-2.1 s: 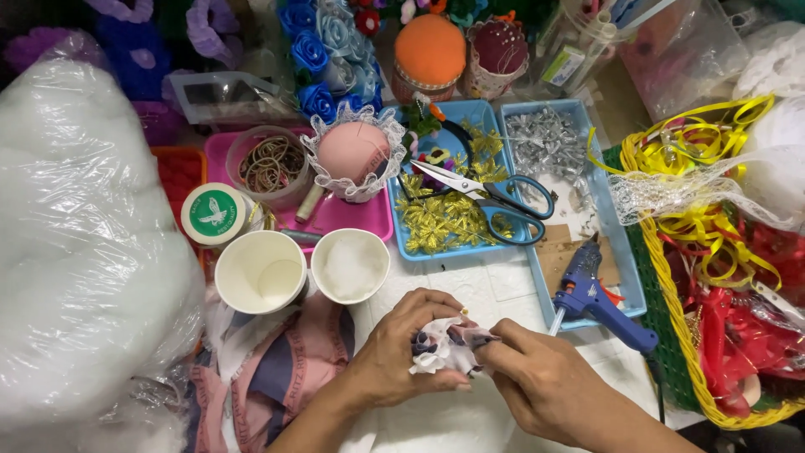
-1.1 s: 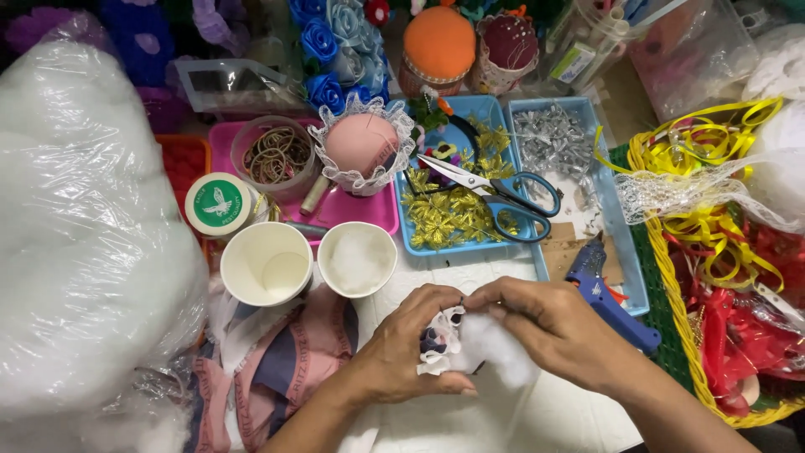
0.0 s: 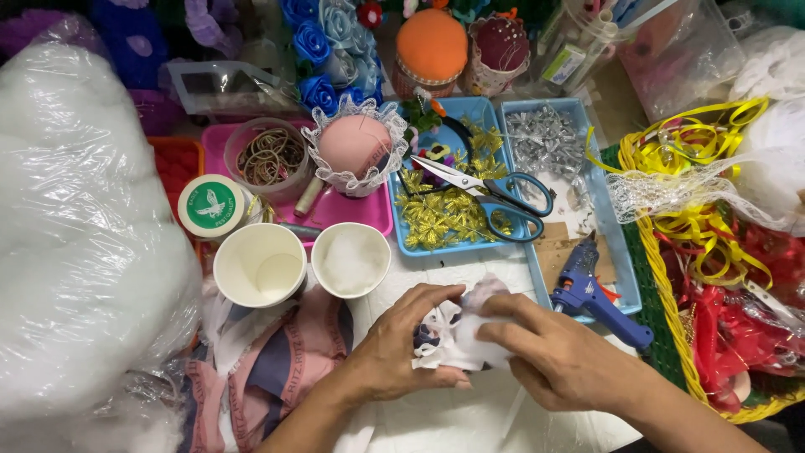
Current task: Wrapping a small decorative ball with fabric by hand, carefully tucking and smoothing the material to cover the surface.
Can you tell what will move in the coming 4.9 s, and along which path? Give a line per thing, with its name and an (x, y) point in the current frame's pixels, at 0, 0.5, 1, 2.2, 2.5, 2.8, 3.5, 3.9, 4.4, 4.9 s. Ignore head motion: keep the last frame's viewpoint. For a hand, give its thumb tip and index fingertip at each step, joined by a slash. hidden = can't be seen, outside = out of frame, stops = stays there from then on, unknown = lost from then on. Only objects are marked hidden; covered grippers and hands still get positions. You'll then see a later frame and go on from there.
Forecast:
stuffed pink, navy and white fabric ball: (455, 335) (456, 331) (459, 335) (453, 340) (463, 329) (442, 337) (435, 339) (449, 327) (438, 326) (442, 333)
left hand: (467, 383)/(464, 289) (470, 386)/(462, 294) (471, 379)/(464, 287) (462, 339)/(462, 314) (454, 325)/(455, 318) (449, 320)/(454, 316) (452, 326)/(453, 316) (450, 320)/(451, 302) (444, 323)/(449, 300) (437, 312)/(441, 295)
right hand: (515, 352)/(479, 332) (505, 309)/(477, 293) (512, 356)/(477, 353) (483, 350)/(458, 353) (513, 317)/(489, 283) (456, 353)/(456, 307) (458, 314)/(461, 313) (471, 352)/(466, 317) (447, 345)/(451, 325) (484, 326)/(478, 319)

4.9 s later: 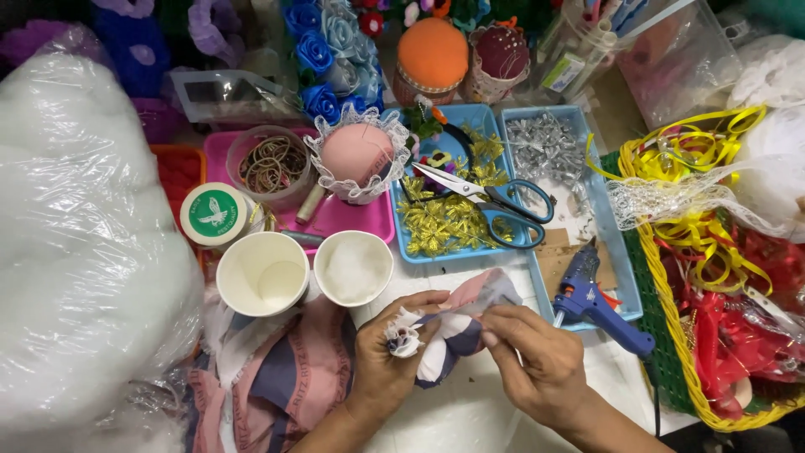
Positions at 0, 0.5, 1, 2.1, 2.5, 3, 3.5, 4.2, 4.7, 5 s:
stuffed pink, navy and white fabric ball: (445, 340) (453, 359) (444, 340) (439, 350) (438, 349) (444, 347) (440, 359) (436, 350) (445, 350) (445, 362)
left hand: (440, 319)/(443, 302) (456, 335)/(470, 314) (436, 315)/(445, 301) (437, 319)/(451, 303) (436, 325)/(452, 313) (433, 329)/(449, 317) (436, 352)/(460, 325) (425, 319)/(444, 310) (435, 329)/(445, 314) (445, 334)/(455, 321)
right hand: (487, 333)/(481, 326) (476, 331)/(466, 341) (480, 342)/(473, 341) (454, 352)/(463, 375) (446, 369)/(456, 378) (470, 367)/(467, 333) (450, 407)/(435, 362) (483, 332)/(486, 332) (488, 329)/(486, 243) (464, 330)/(475, 335)

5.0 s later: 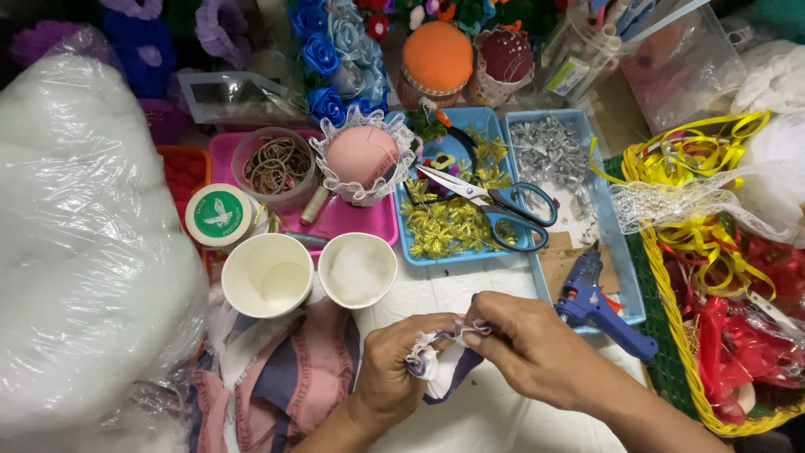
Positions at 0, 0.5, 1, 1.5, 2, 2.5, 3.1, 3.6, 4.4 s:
stuffed pink, navy and white fabric ball: (448, 365) (441, 374) (441, 363) (450, 364) (450, 361) (446, 369) (442, 354) (459, 381) (457, 375)
left hand: (448, 337)/(458, 324) (469, 364)/(459, 338) (452, 331)/(464, 330) (430, 310)/(468, 307) (448, 310)/(467, 306) (449, 353)/(450, 338) (437, 349)/(450, 331) (445, 350)/(454, 346) (453, 352)/(460, 348)
right hand: (467, 334)/(478, 339) (442, 344)/(452, 341) (449, 326)/(447, 323) (491, 378)/(473, 327) (490, 374)/(468, 329) (461, 349)/(462, 355) (466, 362)/(461, 359) (462, 365)/(471, 359) (475, 387)/(481, 364)

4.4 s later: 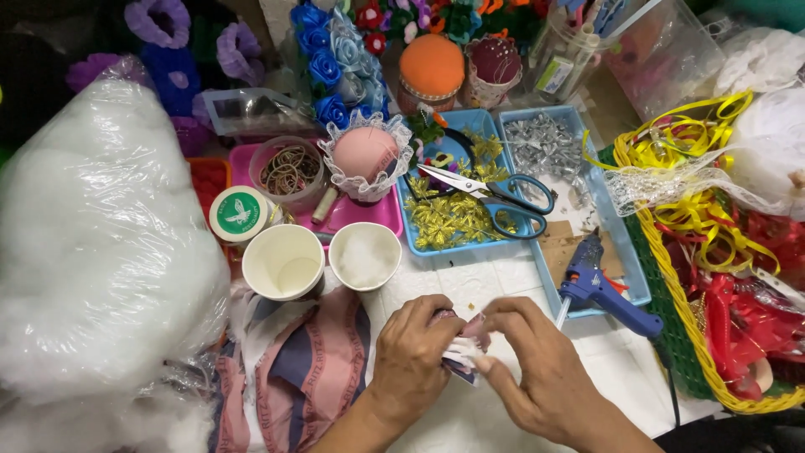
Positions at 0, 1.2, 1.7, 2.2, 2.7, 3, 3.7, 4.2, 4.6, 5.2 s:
stuffed pink, navy and white fabric ball: (462, 349) (422, 339) (426, 342) (427, 315) (414, 229) (416, 244) (417, 258) (405, 236) (420, 237) (417, 244)
left hand: (457, 329)/(464, 324) (411, 292)/(433, 307) (411, 289)/(431, 301) (398, 259)/(428, 256) (391, 184)/(427, 170) (369, 180)/(411, 193) (397, 179)/(423, 193) (373, 178)/(405, 174) (383, 182)/(410, 190) (387, 183)/(414, 193)
right hand: (478, 356)/(483, 336) (444, 370)/(442, 321) (461, 371)/(454, 320) (456, 381)/(446, 284) (481, 254)/(465, 178) (469, 251)/(447, 194) (436, 307)/(414, 211) (415, 264)/(401, 218) (446, 282)/(437, 214) (423, 282)/(418, 214)

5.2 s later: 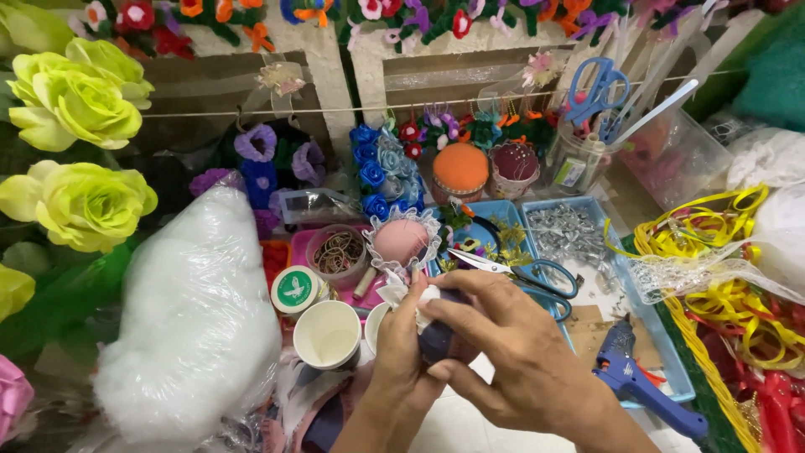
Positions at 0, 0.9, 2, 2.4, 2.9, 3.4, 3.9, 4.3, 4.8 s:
stuffed pink, navy and white fabric ball: (438, 327) (429, 338) (468, 344) (476, 365) (477, 356) (469, 348) stops
left hand: (416, 272)/(439, 281) (399, 272)/(450, 283) (472, 316)/(491, 324) (477, 344)/(487, 337) (496, 351)/(465, 356) (478, 329)/(477, 335) (466, 334)/(462, 334) (490, 333)/(476, 341) (486, 333)/(480, 333)
right hand: (437, 362)/(434, 304) (480, 343)/(458, 301) (496, 338)/(480, 289) (478, 340)/(475, 318) (489, 316)/(490, 320) (489, 313)/(494, 306) (472, 316)/(478, 326) (488, 304)/(489, 322) (484, 324)/(472, 315)

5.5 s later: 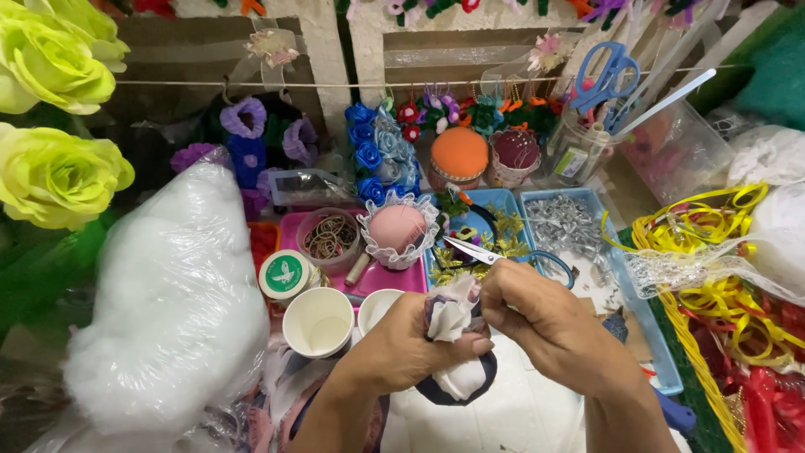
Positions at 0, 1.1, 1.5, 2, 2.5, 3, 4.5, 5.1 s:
stuffed pink, navy and white fabric ball: (455, 352) (470, 424) (456, 411) (455, 404) (456, 402) (453, 408) (427, 411) (442, 403)
left hand: (486, 342)/(469, 337) (504, 404)/(486, 393) (478, 406)/(465, 400) (464, 410)/(452, 400) (460, 408)/(463, 378) (470, 413)/(456, 402) (455, 405)/(453, 396) (467, 409)/(453, 395)
right hand: (487, 306)/(499, 323) (494, 373)/(499, 388) (477, 394)/(475, 395) (472, 406)/(467, 393) (480, 414)/(470, 380) (451, 394)/(473, 408) (433, 410)/(425, 402) (462, 409)/(453, 402)

